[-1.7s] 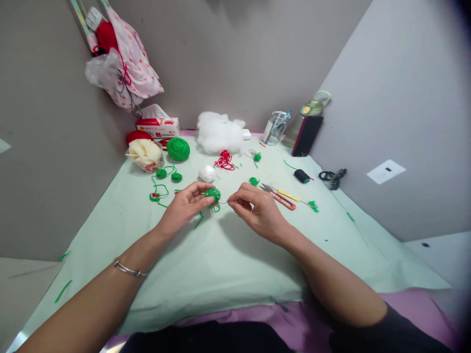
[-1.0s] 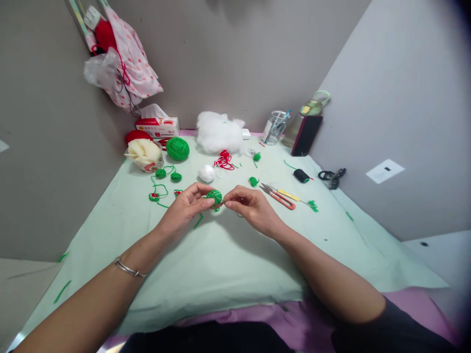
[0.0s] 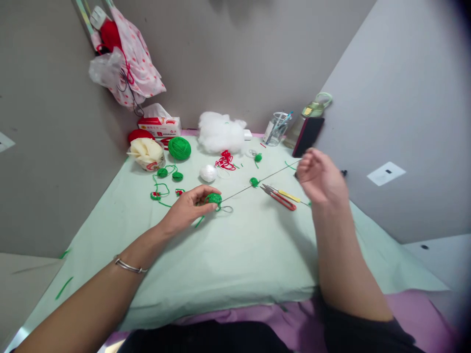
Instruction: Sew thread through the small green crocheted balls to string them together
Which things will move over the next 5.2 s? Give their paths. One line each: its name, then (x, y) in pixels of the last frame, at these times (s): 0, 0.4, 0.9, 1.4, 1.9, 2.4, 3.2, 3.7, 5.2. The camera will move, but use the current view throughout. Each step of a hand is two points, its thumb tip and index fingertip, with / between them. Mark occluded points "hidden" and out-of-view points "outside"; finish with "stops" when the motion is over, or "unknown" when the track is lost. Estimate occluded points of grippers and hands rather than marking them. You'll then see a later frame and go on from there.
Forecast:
sewing needle with dark thread: (308, 152) (258, 176) (262, 172) (251, 177) (231, 196) (226, 201) (224, 203) (221, 204) (251, 172)
left hand: (218, 205)/(219, 195) (219, 203)/(221, 196) (219, 203)/(221, 198) (215, 198)/(220, 191) (217, 198)/(219, 191) (220, 207)/(216, 196) (219, 210)/(214, 199) (225, 210)/(213, 204) (212, 197)/(214, 184)
right hand: (312, 150)/(314, 154) (261, 173)/(258, 172) (260, 172)/(261, 176) (254, 179)/(247, 170) (239, 197)/(233, 203) (231, 202)/(227, 207) (227, 203)/(225, 206) (226, 205)/(222, 211) (248, 179)/(246, 179)

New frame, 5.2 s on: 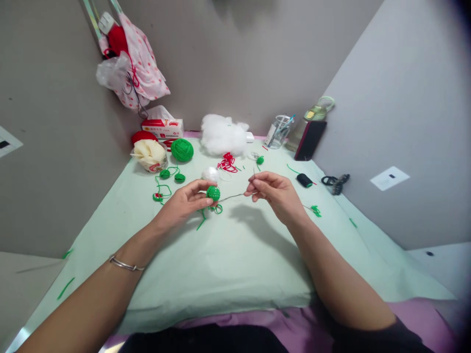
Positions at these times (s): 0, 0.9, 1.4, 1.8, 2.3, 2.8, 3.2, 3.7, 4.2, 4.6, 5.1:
small green crocheted ball: (213, 193) (169, 170) (211, 190) (211, 192) (213, 193) stops
sewing needle with dark thread: (254, 176) (345, 155) (223, 204) stops
left hand: (215, 200)/(216, 186) (175, 172)/(169, 164) (213, 194)/(208, 186) (214, 193)/(207, 189) (215, 195)/(207, 192) (217, 197)/(215, 192) stops
right hand: (251, 182)/(249, 182) (337, 152)/(339, 158) (225, 206)/(224, 210) (225, 206)/(224, 212) (224, 208)/(225, 212) (221, 208)/(222, 211) (220, 207)/(219, 207) stops

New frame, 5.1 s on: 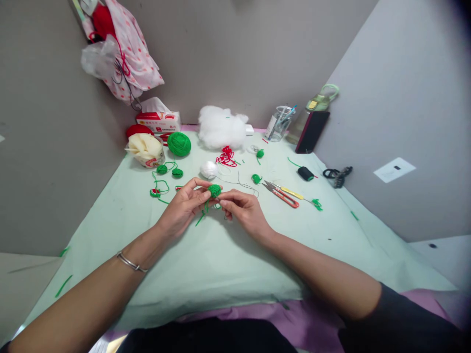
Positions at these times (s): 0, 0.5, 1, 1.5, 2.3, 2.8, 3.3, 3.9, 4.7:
small green crocheted ball: (214, 190) (216, 192) (214, 196) (196, 186) (206, 193) (214, 193) (217, 197) (214, 194) (216, 199)
sewing needle with dark thread: (219, 199) (220, 199) (221, 197) (341, 151) (241, 178) (239, 182) (226, 194) (228, 190) (251, 173)
left hand: (215, 191)/(211, 189) (219, 195)/(212, 191) (220, 199)/(217, 193) (203, 192)/(204, 185) (209, 190)/(211, 187) (218, 198)/(215, 186) (222, 205)/(217, 194) (219, 198)/(213, 189) (220, 202)/(217, 194)
right hand: (218, 202)/(216, 200) (217, 199)/(222, 201) (222, 199)/(223, 203) (342, 140)/(352, 151) (239, 184)/(238, 190) (237, 186)/(239, 188) (227, 199)/(226, 201) (230, 193)/(230, 196) (250, 179)/(249, 183)

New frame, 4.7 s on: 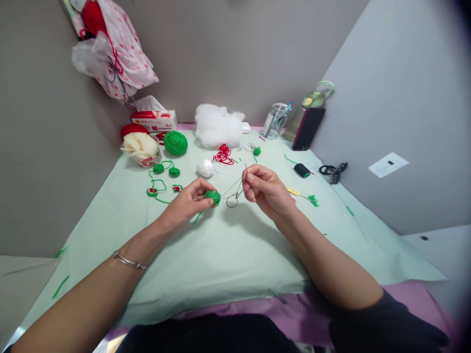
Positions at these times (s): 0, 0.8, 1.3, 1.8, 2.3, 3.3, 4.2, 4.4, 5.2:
small green crocheted ball: (213, 197) (211, 191) (210, 190) (209, 189) (208, 189) (211, 190) stops
sewing needle with dark thread: (246, 171) (219, 196) (221, 195) (222, 194) (216, 199) (225, 187) (220, 196) stops
left hand: (217, 200)/(213, 192) (213, 192)/(212, 185) (213, 194)/(212, 185) (213, 194)/(209, 183) (213, 195)/(208, 183) (214, 192)/(214, 184) (214, 196)/(213, 183) (214, 196)/(212, 184) (216, 199)/(210, 190)
right hand: (245, 176)/(244, 181) (221, 196)/(220, 200) (223, 194)/(225, 202) (222, 194)/(226, 197) (220, 202)/(219, 206) (229, 189)/(223, 192) (224, 199)/(219, 202) (223, 198)/(220, 202) (218, 197)/(227, 205)

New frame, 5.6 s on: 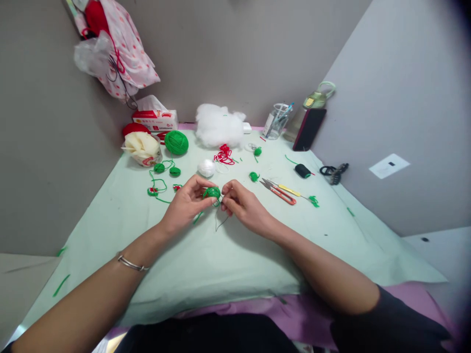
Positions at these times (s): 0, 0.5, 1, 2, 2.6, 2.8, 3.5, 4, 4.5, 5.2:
sewing needle with dark thread: (222, 193) (226, 192) (327, 151) (254, 167) (230, 188) (228, 191) (228, 191) (227, 194) (226, 195) (219, 195)
left hand: (218, 199)/(212, 189) (223, 205)/(220, 194) (215, 197)/(214, 190) (215, 197)/(218, 192) (215, 197)/(220, 184) (215, 199)/(220, 185) (216, 194)/(217, 185) (217, 198)/(221, 188) (220, 201)/(226, 190) (225, 205)/(224, 196)
right hand: (225, 201)/(224, 196) (225, 190)/(228, 192) (328, 138)/(334, 146) (260, 166)/(254, 169) (237, 188)/(232, 190) (236, 190)/(230, 193) (235, 191)/(231, 197) (235, 193)/(229, 198) (230, 193)/(227, 196) (227, 198)/(221, 204)

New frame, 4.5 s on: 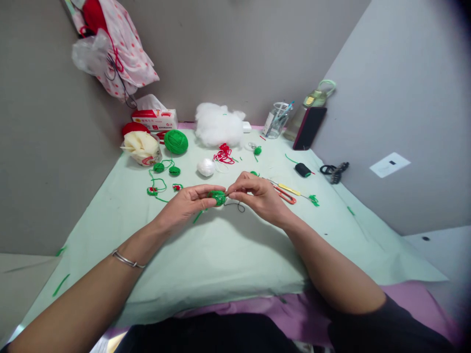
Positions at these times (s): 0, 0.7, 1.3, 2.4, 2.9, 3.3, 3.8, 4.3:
small green crocheted ball: (218, 198) (214, 197) (176, 173) (209, 189) (212, 191) stops
sewing needle with dark thread: (226, 194) (218, 195) (347, 145) (225, 190) (225, 194) (224, 195) (225, 195) (221, 194)
left hand: (220, 201)/(226, 189) (224, 205)/(224, 196) (185, 177)/(180, 170) (215, 195)/(213, 184) (217, 198)/(218, 185) (218, 201)/(220, 186) (219, 201)/(223, 187) (221, 200)/(215, 190)
right hand: (230, 193)/(227, 195) (226, 197)/(221, 203) (348, 131)/(348, 149) (234, 191)/(228, 196) (232, 193)/(227, 198) (228, 194)/(225, 198) (231, 194)/(225, 196) (224, 195)/(222, 197)

